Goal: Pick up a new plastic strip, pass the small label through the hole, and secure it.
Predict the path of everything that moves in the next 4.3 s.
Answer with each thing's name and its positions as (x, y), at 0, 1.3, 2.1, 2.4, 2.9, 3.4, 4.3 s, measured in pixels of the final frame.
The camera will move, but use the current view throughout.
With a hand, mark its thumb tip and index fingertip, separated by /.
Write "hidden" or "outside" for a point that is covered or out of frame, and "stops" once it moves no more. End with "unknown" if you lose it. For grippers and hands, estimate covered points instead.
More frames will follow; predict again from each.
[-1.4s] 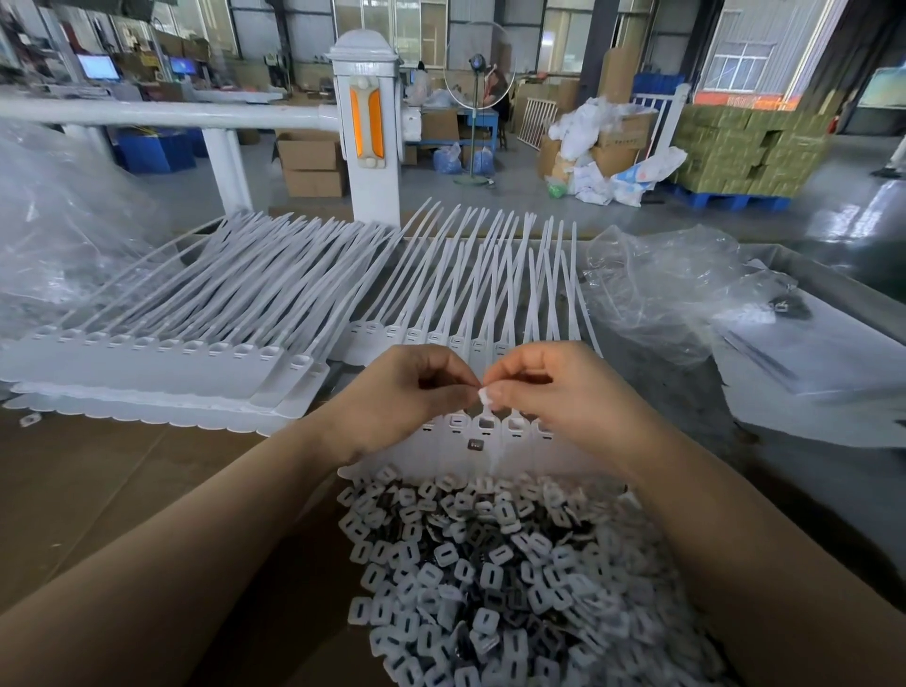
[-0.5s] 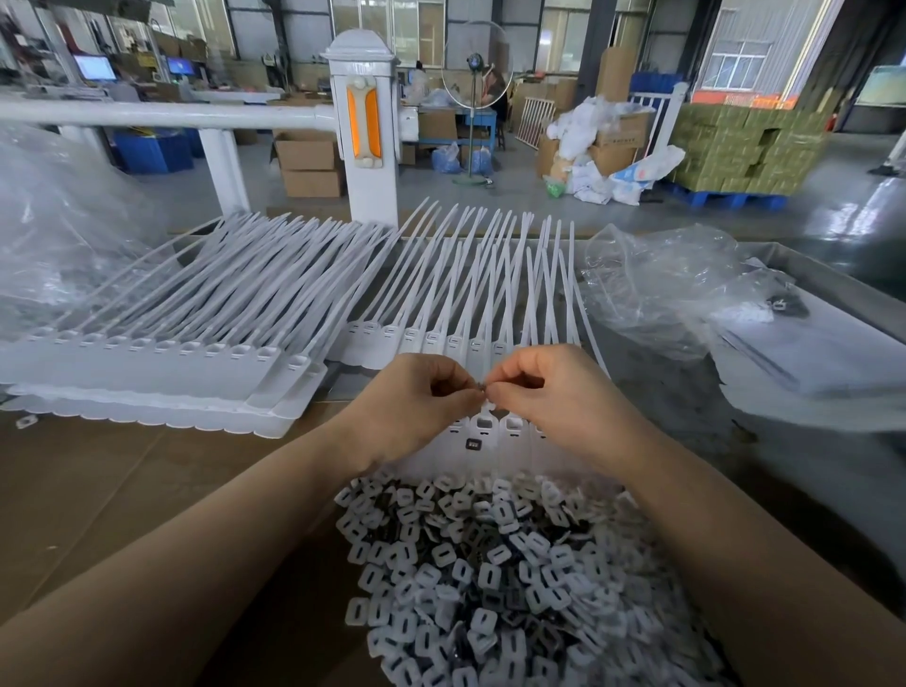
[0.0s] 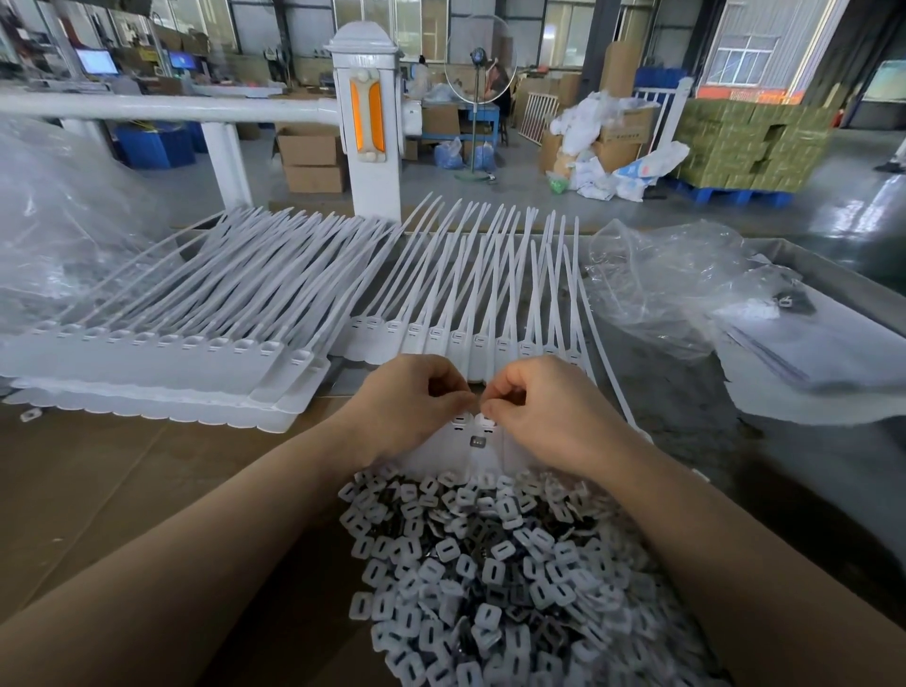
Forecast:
row of joined white plastic seal strips: (487, 429) (487, 431) (489, 432) (479, 428) (480, 423) (468, 426) (467, 426)
left hand: (477, 396)/(470, 402) (461, 411)/(492, 416) (457, 409)/(485, 416) (456, 408)/(486, 411) (455, 408)/(481, 411) (463, 399)/(464, 383) (487, 389)/(485, 394)
right hand: (480, 397)/(474, 403) (481, 429)/(480, 433) (482, 447)/(473, 447) (465, 519)/(459, 508) (455, 532)/(452, 524) (494, 381)/(492, 389) (489, 374)/(489, 393)

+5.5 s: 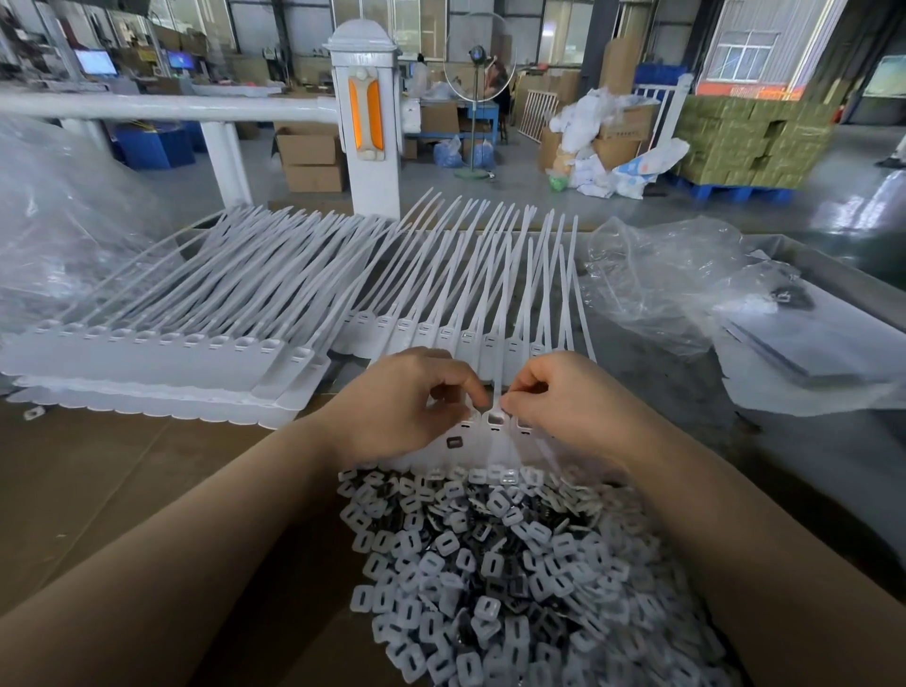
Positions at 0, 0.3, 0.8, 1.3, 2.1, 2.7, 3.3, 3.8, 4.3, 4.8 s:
small white slotted plastic insert: hidden hidden (527, 433) (498, 388) (497, 416) (497, 415) (498, 418) (499, 418) (497, 418) hidden
left hand: (471, 410)/(490, 404) (520, 456)/(545, 438) (518, 445)/(522, 432) (494, 389)/(492, 382) (485, 426)/(476, 415) (483, 426)/(475, 416) (485, 422)/(507, 410) (477, 420)/(502, 410) (465, 447)/(467, 440) (470, 458)/(468, 444)
right hand: (496, 395)/(503, 410) (500, 379)/(507, 389) (504, 363)/(504, 375) (494, 375)/(491, 389) (491, 401)/(499, 415) (490, 404)/(499, 414) (501, 378)/(497, 387) (502, 373)/(498, 380) (500, 371)/(496, 380) (460, 516)/(451, 506)

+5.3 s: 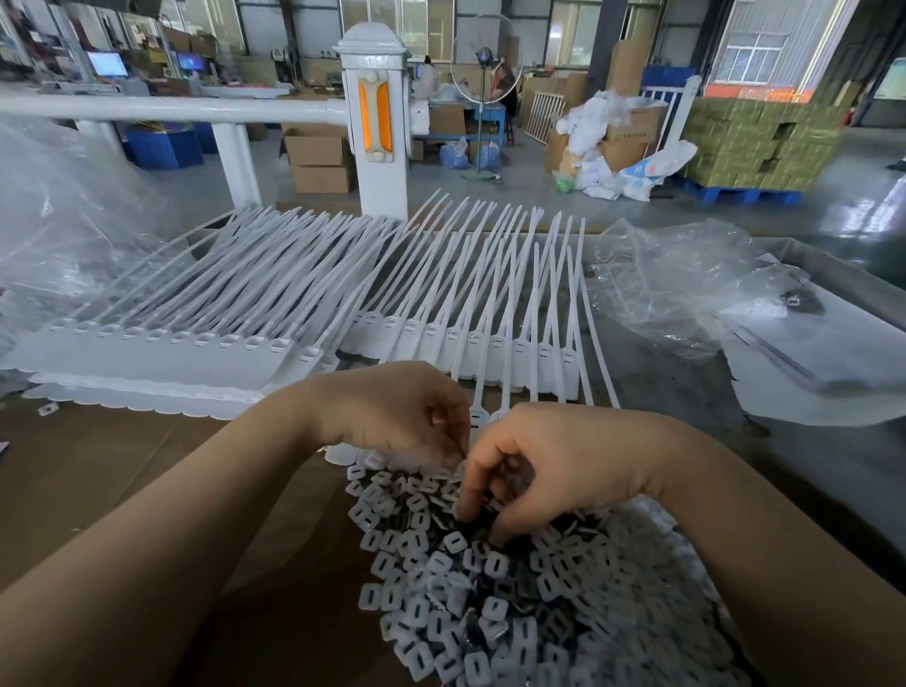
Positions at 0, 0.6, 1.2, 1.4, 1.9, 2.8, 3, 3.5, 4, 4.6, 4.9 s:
row of joined white plastic seal strips: (478, 419) (476, 413) (480, 429) (481, 432) (478, 433) (478, 426) (479, 426) (448, 419) (438, 420) (441, 425) (441, 427)
small dark metal clip: hidden (469, 485) (500, 439) (500, 420) (500, 411) (496, 393) (499, 386) (514, 386) (505, 390) (503, 394) (499, 400)
left hand: (464, 464)/(468, 452) (473, 441)/(477, 437) (467, 447)/(473, 442) (472, 439)/(475, 432) (494, 426)/(498, 408) (496, 405)/(490, 404) (489, 412)/(492, 394) (457, 406)/(444, 382) (457, 396)/(463, 380) (473, 404)/(478, 401) (462, 412)/(467, 404)
right hand: (484, 536)/(454, 517) (469, 477)/(463, 477) (490, 429)/(487, 435) (492, 409)/(497, 418) (492, 404)/(510, 426) (498, 387)/(491, 399) (497, 379)/(500, 395) (512, 377)/(520, 387) (504, 381)/(509, 393) (501, 382)/(502, 396) (497, 386)/(500, 399)

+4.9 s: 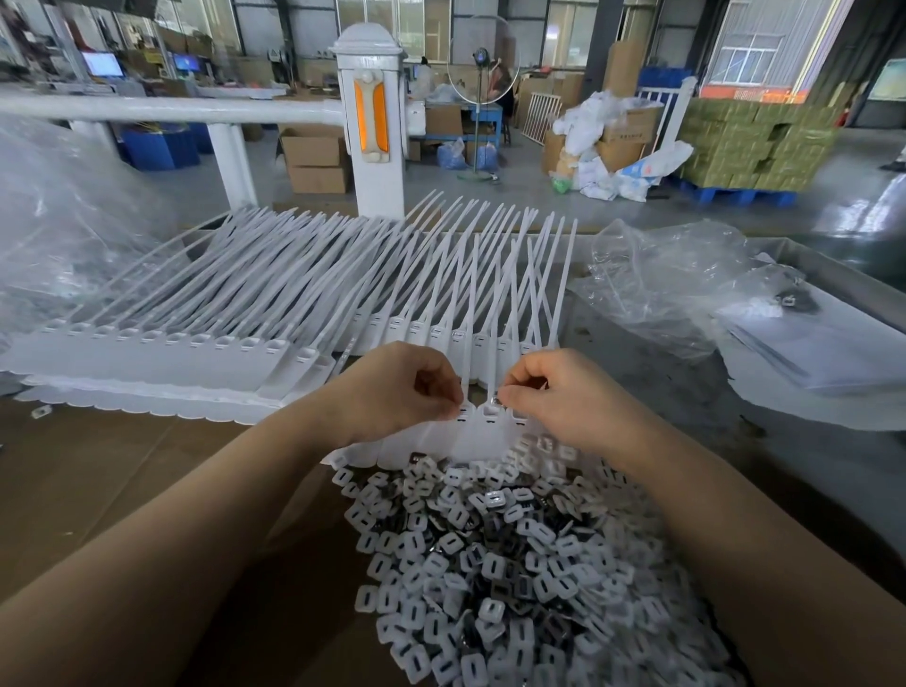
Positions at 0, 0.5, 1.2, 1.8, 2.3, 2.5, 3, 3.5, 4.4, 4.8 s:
small white slotted plastic insert: hidden hidden hidden (499, 394) (492, 390) (493, 403) (490, 411) hidden hidden hidden
left hand: (459, 411)/(464, 404) (455, 413)/(465, 406) (510, 419)/(533, 409) (489, 386)/(502, 386) (484, 383)/(480, 367) (478, 405)/(475, 397) (477, 412)/(481, 404) (485, 411)/(512, 402) (450, 393)/(474, 395) (460, 398)/(480, 395)
right hand: (494, 386)/(496, 398) (492, 399)/(491, 414) (505, 378)/(501, 382) (507, 374)/(498, 377) (484, 383)/(490, 393) (490, 388)/(496, 399) (487, 402)/(496, 407) (504, 379)/(497, 384) (441, 478)/(421, 457) (456, 435)/(454, 432)

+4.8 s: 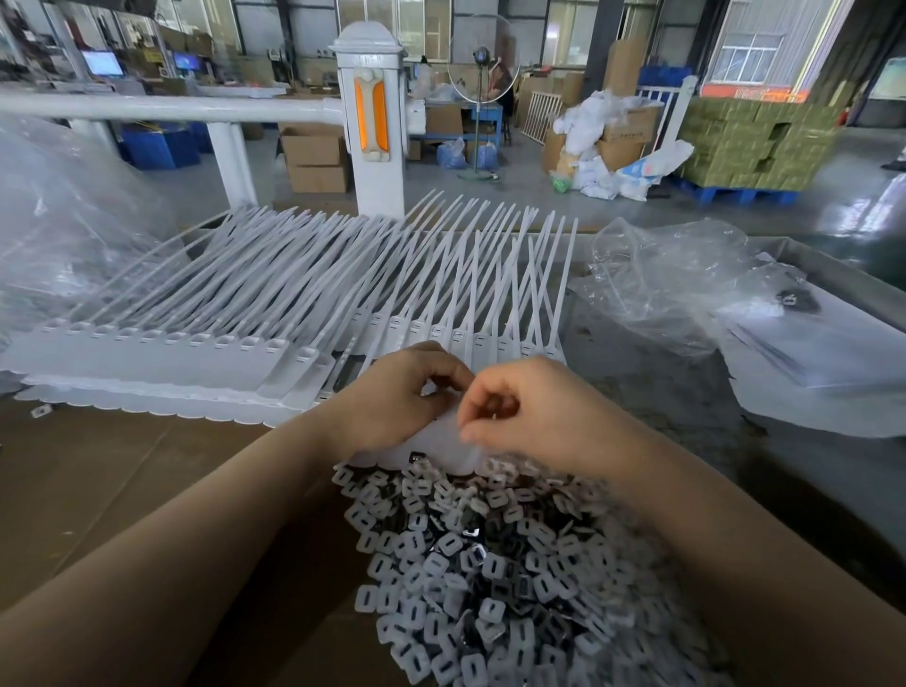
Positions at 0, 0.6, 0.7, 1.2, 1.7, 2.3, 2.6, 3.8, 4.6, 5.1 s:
small dark metal clip: (463, 436) (490, 375) (491, 376) (492, 391) (524, 405) (519, 413) (520, 413) hidden hidden hidden
left hand: (460, 398)/(481, 395) (486, 383)/(489, 379) (485, 379)/(485, 384) (488, 393)/(488, 398) (491, 426)/(485, 407) (490, 427)/(485, 408) (490, 426)/(486, 407) (488, 476)/(491, 470) (486, 374)/(488, 378) (489, 388)/(480, 372)
right hand: (457, 435)/(455, 432) (493, 374)/(488, 364) (497, 369)/(489, 366) (491, 379)/(493, 394) (533, 394)/(547, 418) (522, 405)/(537, 416) (529, 404)/(534, 423) (503, 376)/(509, 384) (493, 361)/(490, 372) (504, 381)/(504, 389)

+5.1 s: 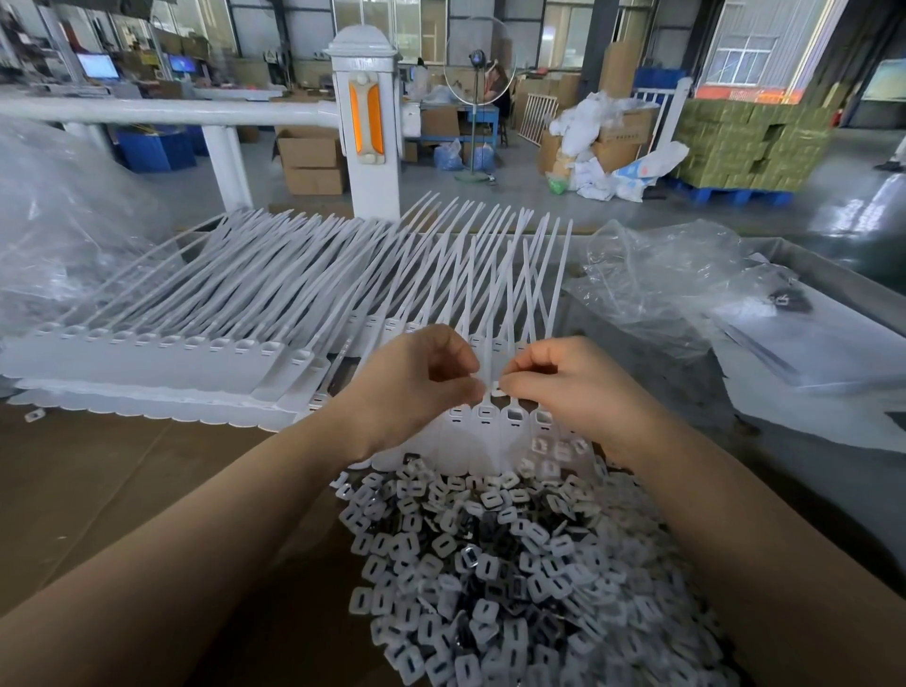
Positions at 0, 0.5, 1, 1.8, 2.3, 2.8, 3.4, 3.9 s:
row of joined white plastic seal strips: (436, 425) (440, 433) (439, 435) (435, 420) (430, 399) (428, 402) (435, 428) (435, 434)
small white slotted plastic insert: (500, 391) (516, 412) (512, 414) hidden hidden hidden hidden hidden
small cluster of metal clips: hidden hidden hidden hidden hidden hidden (486, 395) (481, 416)
left hand: (483, 389)/(474, 373) (490, 428)/(492, 418) (490, 430)/(492, 420) (479, 422)/(531, 409) (538, 500)/(547, 490) (546, 502)/(550, 491) (484, 402)/(473, 418) (484, 406)/(480, 418)
right hand: (498, 383)/(499, 391) (512, 401)/(533, 406) (513, 411)/(537, 415) (523, 375)/(521, 389) (511, 366)/(513, 378) (513, 363)/(514, 376) (489, 387)/(483, 387) (484, 400)/(487, 400)

